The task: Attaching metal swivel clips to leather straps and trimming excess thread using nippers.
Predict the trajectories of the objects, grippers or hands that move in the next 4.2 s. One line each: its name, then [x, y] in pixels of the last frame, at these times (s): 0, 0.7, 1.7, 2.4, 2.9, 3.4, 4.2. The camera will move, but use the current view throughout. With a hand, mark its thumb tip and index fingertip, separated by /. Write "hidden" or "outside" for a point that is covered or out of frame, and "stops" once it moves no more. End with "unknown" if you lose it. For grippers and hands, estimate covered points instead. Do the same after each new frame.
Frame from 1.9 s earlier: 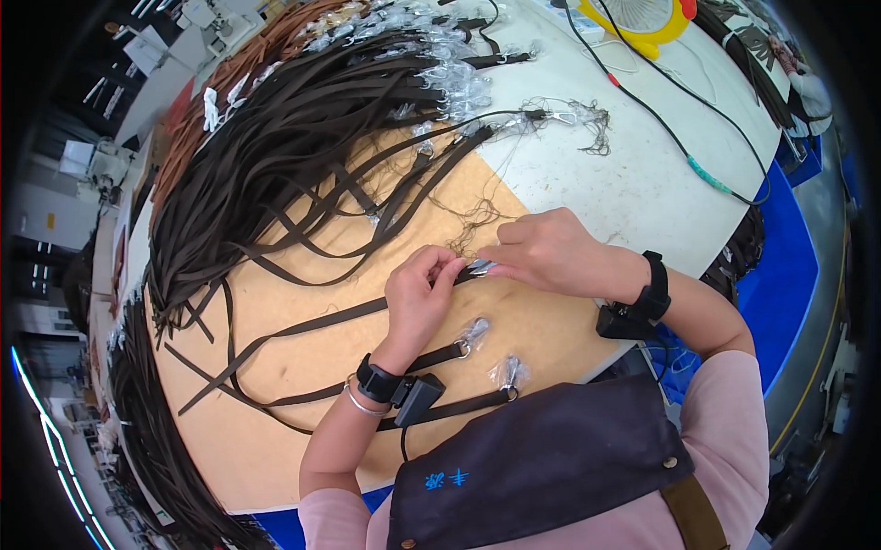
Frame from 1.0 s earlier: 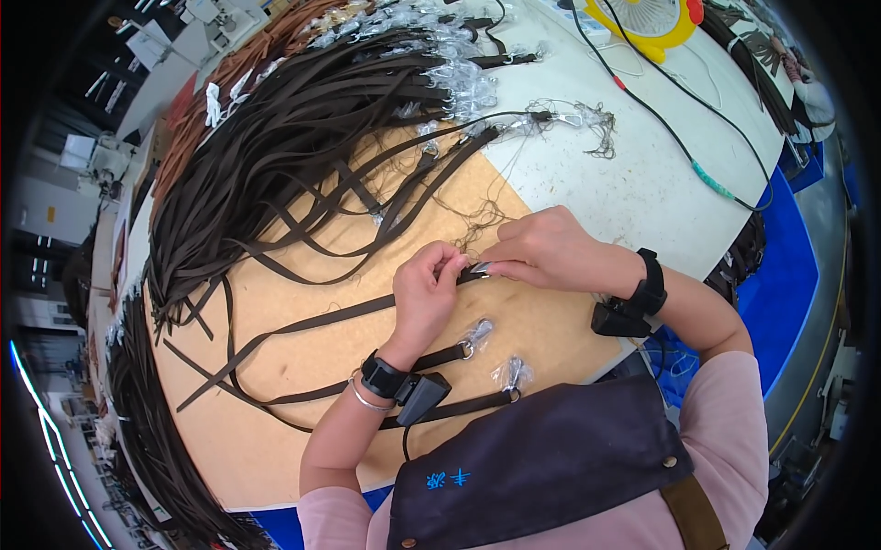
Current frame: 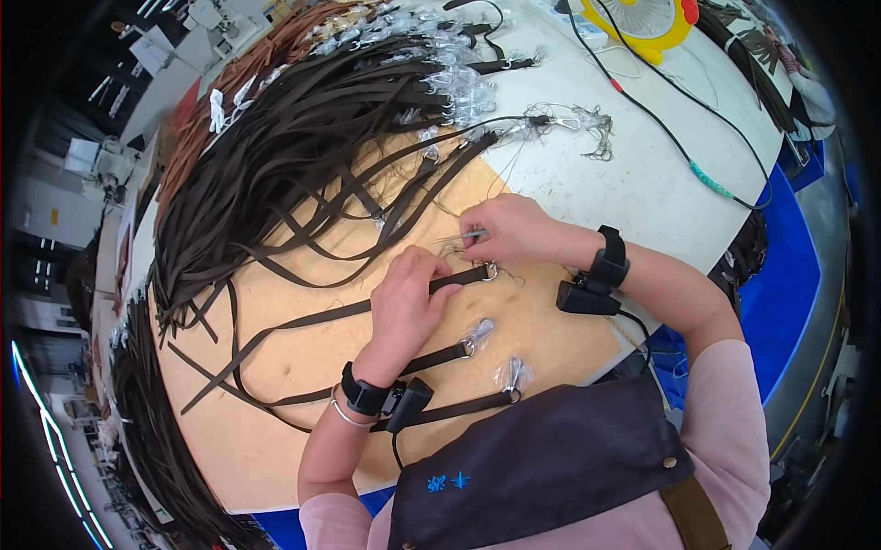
metal thread nippers: [472, 235] [490, 252] [478, 282] [475, 281] [476, 282] [480, 285] [529, 256]
dark brown leather strap with swivel clip: [330, 315] [333, 331] [334, 337] stops
left hand: [454, 289]/[442, 273] [473, 292]/[464, 274] [462, 275]/[460, 280] [456, 274]/[454, 279] [459, 272]/[457, 278] [459, 272]/[458, 277] [428, 301]/[426, 288]
right hand: [467, 254]/[474, 239] [486, 272]/[482, 261] [500, 289]/[493, 273] [493, 290]/[498, 275] [493, 288]/[492, 276] [490, 294]/[486, 280] [527, 265]/[531, 254]

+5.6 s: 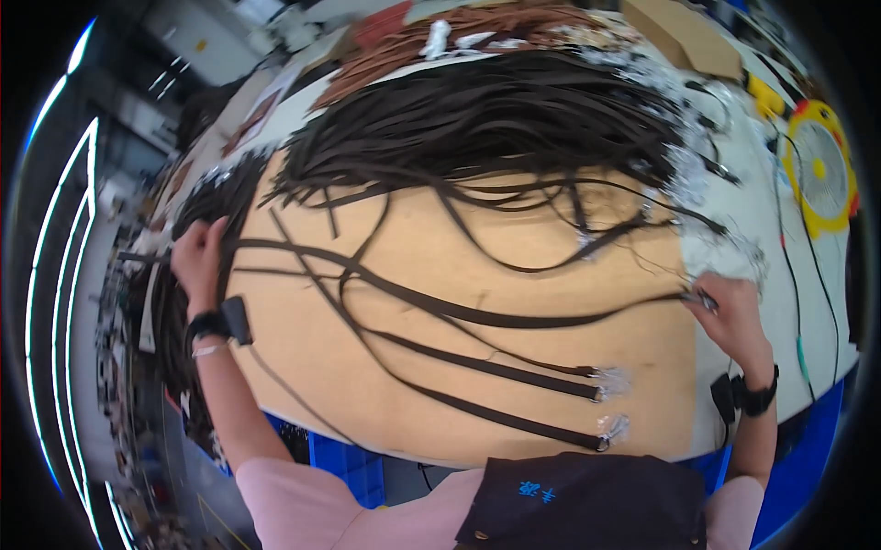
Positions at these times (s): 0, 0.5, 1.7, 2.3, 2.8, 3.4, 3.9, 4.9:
metal thread nippers: [703, 298] [660, 311] [651, 292] [629, 309] [660, 282] [635, 317] [632, 315] [697, 278]
dark brown leather strap with swivel clip: [447, 308] [450, 295] [482, 298] [475, 299] [484, 297] [482, 302] [484, 301] [489, 304]
left hand: [218, 220]/[209, 240] [554, 324]/[555, 304] [622, 314]/[622, 307] [615, 312]/[614, 303] [621, 310]/[617, 309] [617, 307]/[612, 309] [616, 307]/[613, 308] [611, 336]/[634, 338]
right hand: [690, 303]/[701, 296] [645, 320]/[643, 299] [642, 301]/[645, 291] [629, 317]/[632, 307] [650, 293]/[653, 278] [643, 332]/[653, 324] [641, 326]/[641, 316] [683, 281]/[685, 275]

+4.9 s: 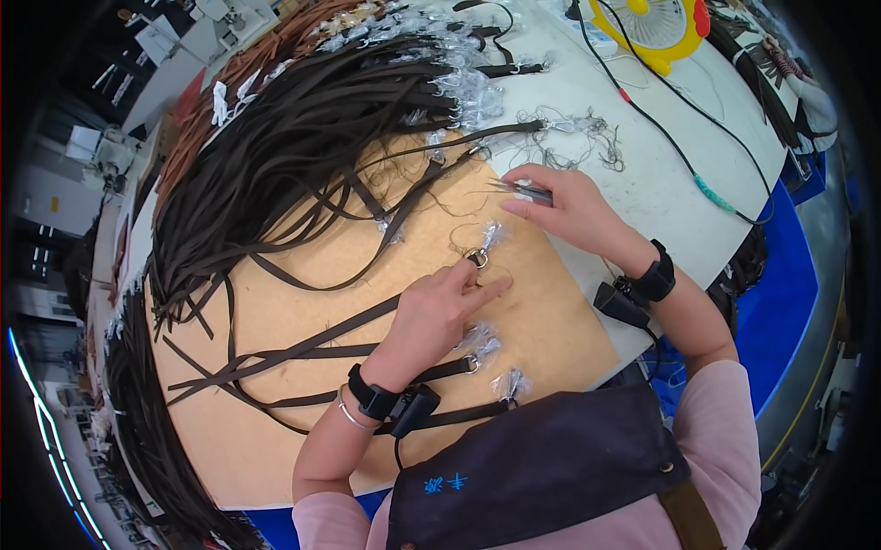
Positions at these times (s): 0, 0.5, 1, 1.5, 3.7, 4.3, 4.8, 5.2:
metal thread nippers: [526, 191] [500, 269] [458, 251] [477, 244] [481, 274] [471, 281] [574, 135] [476, 257]
left hand: [464, 297]/[490, 286] [454, 277]/[443, 261] [446, 289]/[447, 294] [449, 290]/[443, 292] [451, 270]/[453, 276] [446, 280]/[446, 287] [506, 230]/[529, 203] [442, 284]/[431, 263]
right hand: [509, 205]/[513, 196] [492, 280]/[491, 259] [456, 278]/[473, 284] [470, 266]/[484, 257] [494, 281]/[485, 268] [485, 287]/[477, 273] [547, 133]/[543, 129] [489, 260]/[482, 244]

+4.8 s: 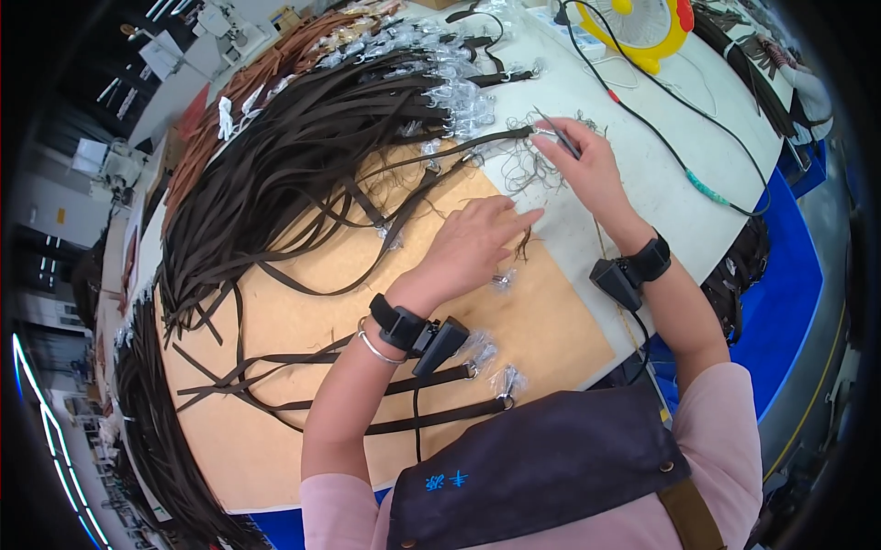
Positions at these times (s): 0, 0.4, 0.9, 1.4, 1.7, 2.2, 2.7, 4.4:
metal thread nippers: [562, 137] [470, 258] [476, 273] [515, 220] [492, 263] [498, 257] [486, 190] [499, 251]
dark brown leather strap with swivel clip: [324, 293] [324, 293] [324, 293] [324, 293] [324, 293] [324, 293] [299, 289] [313, 309]
left hand: [499, 232]/[520, 205] [441, 286]/[430, 267] [449, 296]/[440, 283] [449, 310]/[439, 294] [467, 299]/[459, 290] [408, 286]/[406, 279] [363, 282]/[357, 274] [468, 279]/[461, 252]
right hand: [535, 137]/[532, 134] [483, 261]/[477, 246] [489, 275]/[484, 262] [497, 240]/[499, 227] [477, 288]/[482, 273] [477, 278]/[481, 272] [485, 195]/[480, 178] [489, 270]/[493, 256]

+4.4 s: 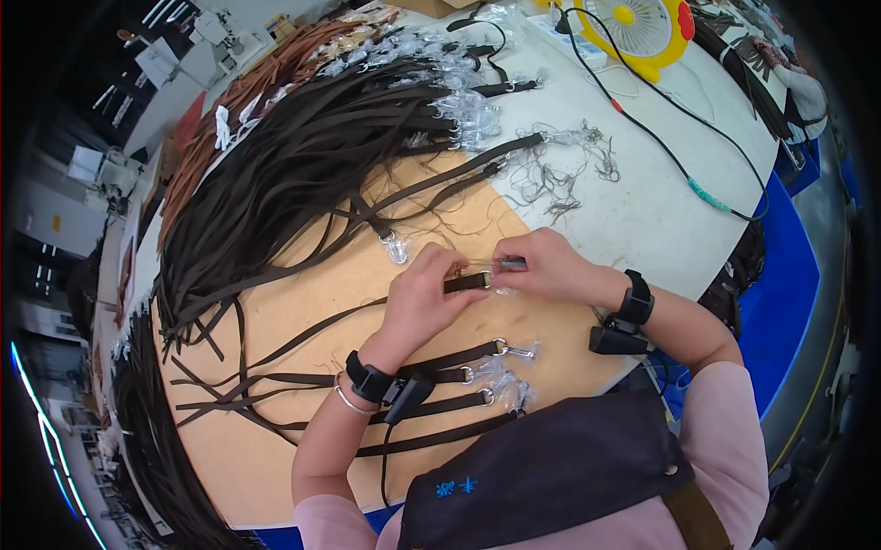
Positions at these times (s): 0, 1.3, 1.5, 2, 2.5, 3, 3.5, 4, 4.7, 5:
metal thread nippers: [507, 263] [487, 275] [484, 276] [478, 279] [483, 276] [483, 286] [503, 253] [490, 280] stops
left hand: [476, 292]/[468, 265] [463, 281]/[456, 279] [462, 282]/[455, 283] [463, 280]/[459, 278] [458, 274]/[456, 275] [470, 275]/[466, 277] [402, 223]/[394, 213] [455, 292]/[445, 277] [471, 289]/[466, 280] [469, 279]/[465, 282]
right hand: [497, 283]/[500, 268] [498, 287]/[494, 269] [499, 285]/[490, 267] [494, 288]/[503, 277] [497, 281]/[494, 276] [495, 292]/[486, 283] [493, 270]/[490, 253] [506, 290]/[502, 264] [500, 291]/[493, 274] [499, 289]/[492, 275]

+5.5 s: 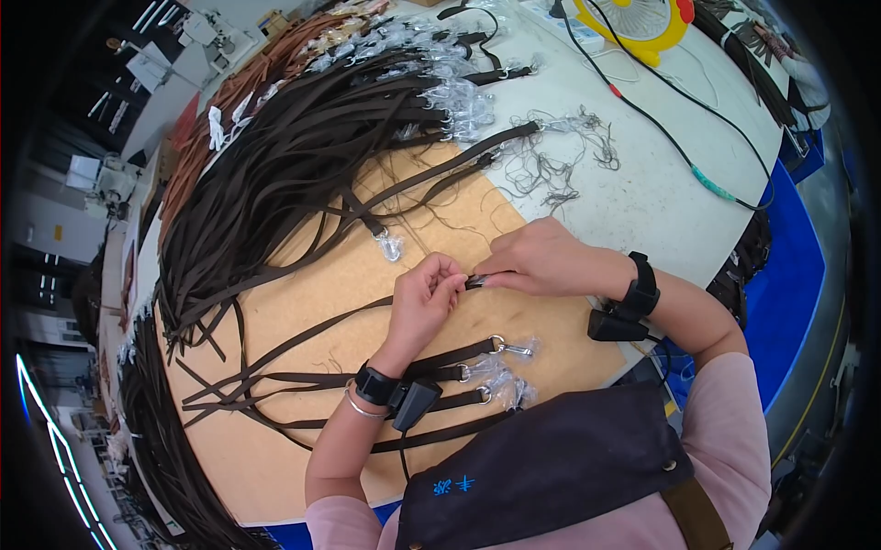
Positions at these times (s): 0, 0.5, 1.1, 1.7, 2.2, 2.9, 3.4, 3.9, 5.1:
metal thread nippers: [476, 280] [479, 281] [428, 270] [588, 123] [472, 218] [474, 296] [607, 126] [477, 302] [474, 277]
dark brown leather strap with swivel clip: [322, 327] [323, 322] [309, 342] [347, 375] [327, 374] [337, 373] [333, 372] stops
tangle of thread scraps: [556, 159] [556, 159] [556, 159] [565, 151] [572, 146] stops
left hand: [464, 276]/[460, 280] [443, 249]/[443, 250] [392, 316]/[390, 305] [334, 376]/[332, 374] [423, 290]/[422, 278] [434, 336]/[440, 329] [425, 326]/[429, 319] [433, 327]/[431, 324] [432, 323]/[427, 331]
right hand: [490, 287]/[485, 275] [495, 290]/[488, 276] [423, 285]/[416, 269] [599, 145]/[589, 135] [465, 229]/[461, 208] [466, 315]/[485, 302] [601, 131]/[605, 118] [465, 319]/[453, 304] [463, 283]/[474, 271]

